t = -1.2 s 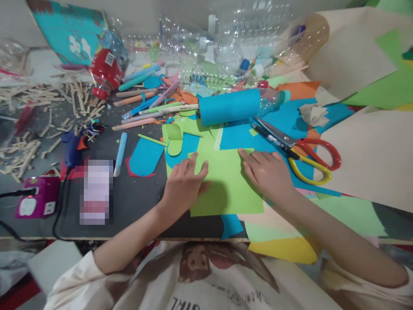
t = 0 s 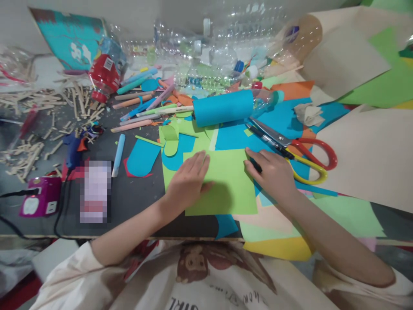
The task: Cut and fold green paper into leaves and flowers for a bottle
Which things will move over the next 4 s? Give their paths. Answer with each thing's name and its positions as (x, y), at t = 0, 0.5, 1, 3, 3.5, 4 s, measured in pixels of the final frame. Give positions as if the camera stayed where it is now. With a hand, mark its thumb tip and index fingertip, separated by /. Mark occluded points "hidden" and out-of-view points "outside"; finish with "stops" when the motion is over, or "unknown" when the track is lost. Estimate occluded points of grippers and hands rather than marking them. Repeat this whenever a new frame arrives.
light green paper sheet: (221, 183) (220, 182) (244, 146) (198, 121) stops
left hand: (211, 178)/(208, 158) (213, 171)/(211, 152) (192, 148)/(194, 160) (196, 158)/(188, 135) (197, 159)/(191, 141) (197, 159)/(192, 140)
right hand: (245, 160)/(243, 152) (239, 164)/(242, 157) (301, 143)/(298, 136) unknown

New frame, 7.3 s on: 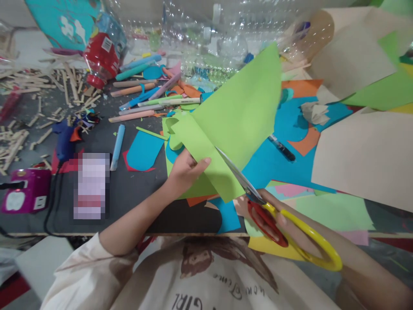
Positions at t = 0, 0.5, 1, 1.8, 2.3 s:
light green paper sheet: (236, 121) (232, 127) (233, 129) (239, 135) (249, 128)

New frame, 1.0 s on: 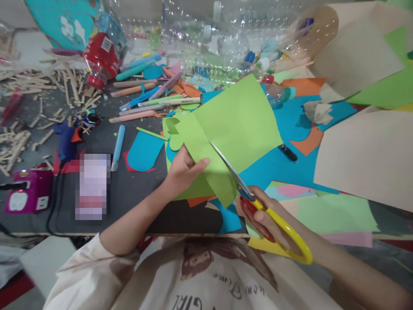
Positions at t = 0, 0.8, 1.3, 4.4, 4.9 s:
light green paper sheet: (234, 129) (239, 136) (250, 128) (253, 159) (254, 167)
scissors with red and yellow handles: (248, 195) hidden hidden hidden (238, 191)
left hand: (214, 157)/(205, 144) (211, 156)/(205, 147) (209, 157)/(204, 147) (215, 153)/(212, 162) (217, 155)/(213, 163)

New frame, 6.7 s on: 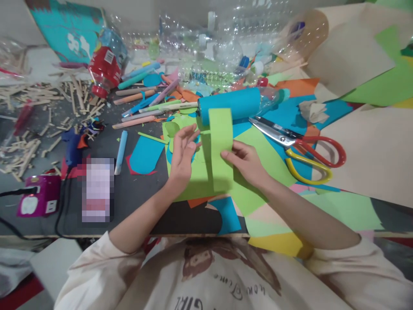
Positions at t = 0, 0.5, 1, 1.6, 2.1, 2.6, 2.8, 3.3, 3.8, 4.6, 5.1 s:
light green paper strip: (221, 148) (225, 143) (233, 133) (232, 141) (236, 146) (240, 153) (241, 153) (240, 153) (244, 157) (248, 154) (247, 155)
left hand: (198, 141)/(196, 134) (201, 144)/(199, 158) (215, 159)/(216, 155) (215, 158)/(207, 147) (215, 158)/(212, 146) (216, 158)/(216, 156) (212, 157)/(215, 152) (209, 156)/(214, 151) (210, 158)/(213, 151) (214, 159)/(210, 163) (214, 160)/(213, 159)
right hand: (217, 154)/(222, 159) (224, 148)/(234, 163) (228, 144)/(236, 150) (225, 153)/(225, 164) (214, 159)/(229, 175) (224, 150)/(231, 177) (224, 148)/(230, 177) (221, 151)/(229, 176) (214, 157)/(232, 177) (219, 149)/(231, 175) (218, 149)/(232, 175)

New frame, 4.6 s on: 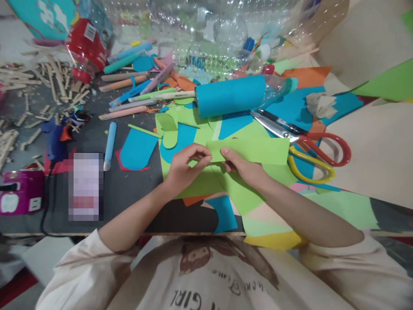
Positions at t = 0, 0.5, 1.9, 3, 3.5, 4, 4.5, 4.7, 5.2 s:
light green paper strip: (248, 151) (247, 152) (248, 151) (245, 148) (239, 128) (225, 136) (212, 130) stops
left hand: (211, 156)/(206, 160) (212, 156)/(210, 156) (204, 154)/(207, 157) (204, 154)/(210, 141) (210, 161)/(213, 155) (215, 169)/(219, 172) (216, 162)/(219, 155) (213, 160)/(218, 152) (210, 162)/(217, 148)
right hand: (216, 145)/(229, 172) (216, 145)/(229, 172) (218, 144)/(228, 172) (220, 153)/(225, 174) (222, 148)/(225, 157) (221, 147)/(231, 155) (230, 140)/(231, 137) (274, 154)/(267, 139) (303, 157)/(292, 135)

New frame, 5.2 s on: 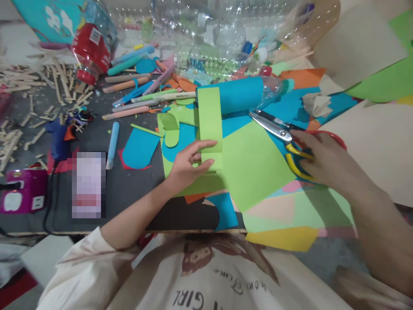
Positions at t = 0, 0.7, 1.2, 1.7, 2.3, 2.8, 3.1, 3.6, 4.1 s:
light green paper strip: (210, 127) (211, 129) (215, 135) (215, 135) (215, 134) (203, 119) (215, 127) (217, 142) (226, 138)
scissors with red and yellow handles: (294, 141) (278, 163) (260, 163) (261, 163) (263, 166) (278, 159) (302, 146) (301, 139) (301, 139)
left hand: (210, 160)/(217, 146) (215, 161)/(218, 142) (217, 166)/(225, 147) (217, 166)/(224, 147) (216, 166)/(222, 146) (208, 151)/(213, 139) (206, 148)/(207, 150) (204, 156)/(209, 143) (221, 169)/(228, 158)
right hand: (301, 155)/(289, 134) (273, 179)/(275, 164) (257, 178)/(257, 162) (258, 178)/(256, 163) (261, 177)/(257, 164) (273, 166)/(274, 157) (306, 152)/(296, 140) (253, 137)/(251, 125) (227, 149)/(224, 127)

